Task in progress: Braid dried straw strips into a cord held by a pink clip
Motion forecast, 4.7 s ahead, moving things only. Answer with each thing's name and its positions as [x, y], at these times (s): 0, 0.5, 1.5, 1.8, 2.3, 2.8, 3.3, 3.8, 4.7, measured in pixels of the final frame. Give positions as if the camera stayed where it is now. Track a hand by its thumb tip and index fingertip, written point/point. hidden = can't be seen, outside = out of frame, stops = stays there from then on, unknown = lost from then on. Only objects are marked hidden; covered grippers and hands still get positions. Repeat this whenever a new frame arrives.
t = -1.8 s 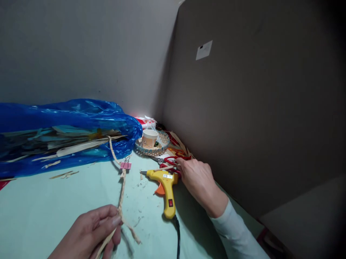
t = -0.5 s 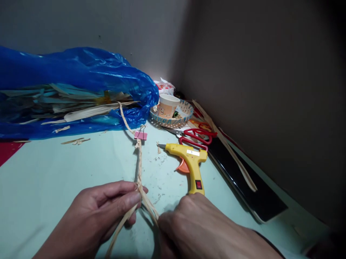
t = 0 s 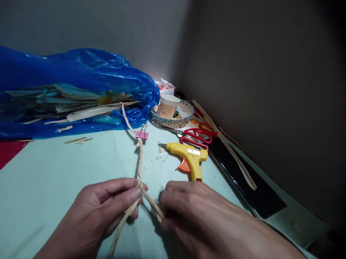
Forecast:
thin dried straw strip: [154, 206] [151, 199] [135, 211] [133, 212] [126, 213] hidden hidden hidden hidden
left hand: [144, 191]/[144, 190] [145, 191]/[148, 187] [146, 193]/[149, 181] [149, 191]/[151, 180] [145, 188]/[142, 182] [147, 186]/[146, 183] [143, 181]/[144, 176] [138, 181]/[138, 178] [143, 185]/[141, 176]
right hand: [166, 220]/[167, 230] [175, 195]/[162, 205] [148, 210]/[142, 223] [143, 207]/[148, 212] [159, 200]/[147, 200] [150, 197]/[152, 206] [146, 193]/[148, 201] [143, 199]/[145, 201] [146, 197]/[148, 200]

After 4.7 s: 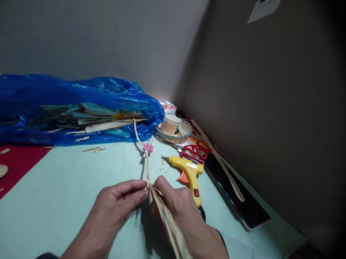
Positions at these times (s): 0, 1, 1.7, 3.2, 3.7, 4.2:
left hand: [152, 190]/[149, 184] [149, 190]/[153, 188] [147, 196]/[150, 188] unknown
right hand: [153, 201]/[155, 204] [154, 214]/[144, 191] [161, 203]/[149, 183] [147, 193]/[150, 214] [147, 194]/[136, 202] [153, 193]/[144, 209]

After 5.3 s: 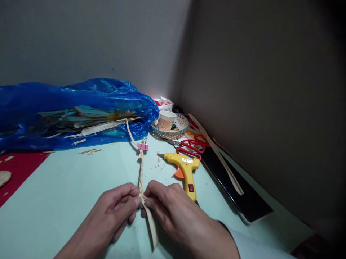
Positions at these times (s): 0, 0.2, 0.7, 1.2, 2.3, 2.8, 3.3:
left hand: [146, 195]/[139, 209] [144, 195]/[136, 209] [146, 198]/[139, 212] [147, 200]/[143, 213] [135, 221]/[141, 220] unknown
right hand: [149, 200]/[152, 209] [152, 202]/[162, 214] [144, 227]/[137, 230] [127, 238]/[141, 222] [137, 196]/[138, 214] [134, 200]/[143, 202] [143, 204]/[145, 192]

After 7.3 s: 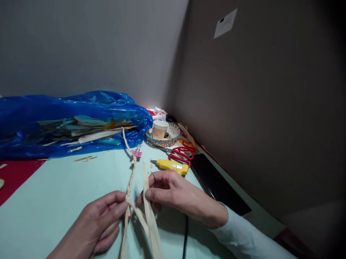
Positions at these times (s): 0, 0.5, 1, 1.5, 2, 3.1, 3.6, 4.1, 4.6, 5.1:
long dried straw strip: [150, 216] [148, 183] [167, 211] [159, 229] [134, 209] [131, 206] [132, 196] [129, 232] [135, 239] hidden
right hand: [143, 194]/[152, 197] [150, 187]/[150, 189] [149, 186]/[151, 186] [143, 199]/[149, 207] [137, 209]/[141, 212] [137, 199]/[137, 211] [136, 195]/[141, 205] [140, 218]/[137, 221] [139, 212]/[145, 224] [126, 238]/[125, 236]

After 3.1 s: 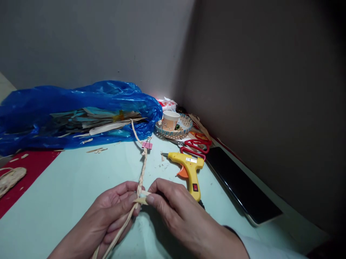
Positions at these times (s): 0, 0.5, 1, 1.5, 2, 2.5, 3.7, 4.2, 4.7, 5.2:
braided straw cord: [142, 177] [142, 175] [144, 178] [146, 179] [146, 178] [142, 177] [144, 181] stops
long dried straw strip: [143, 201] [142, 190] [142, 227] [148, 236] hidden hidden hidden hidden hidden hidden
left hand: [147, 196]/[147, 187] [146, 191]/[141, 190] [150, 193]/[143, 199] [150, 200]/[146, 201] [150, 197]/[147, 202] [144, 196]/[145, 196] [141, 207]/[140, 226] unknown
right hand: [148, 195]/[149, 207] [148, 190]/[152, 200] [152, 213]/[149, 216] [151, 209]/[159, 223] [138, 232]/[137, 230] [145, 200]/[140, 211] [146, 204]/[152, 212] [143, 205]/[148, 215] [145, 209]/[153, 209] [148, 207]/[151, 210]

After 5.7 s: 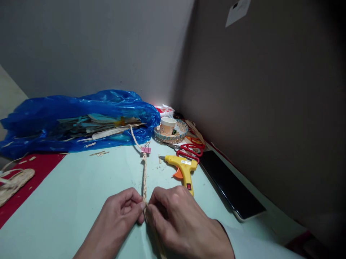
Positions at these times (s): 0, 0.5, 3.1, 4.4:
right hand: [153, 209]/[159, 220] [149, 226]/[145, 237] [142, 202]/[143, 218] [157, 229]/[154, 235]

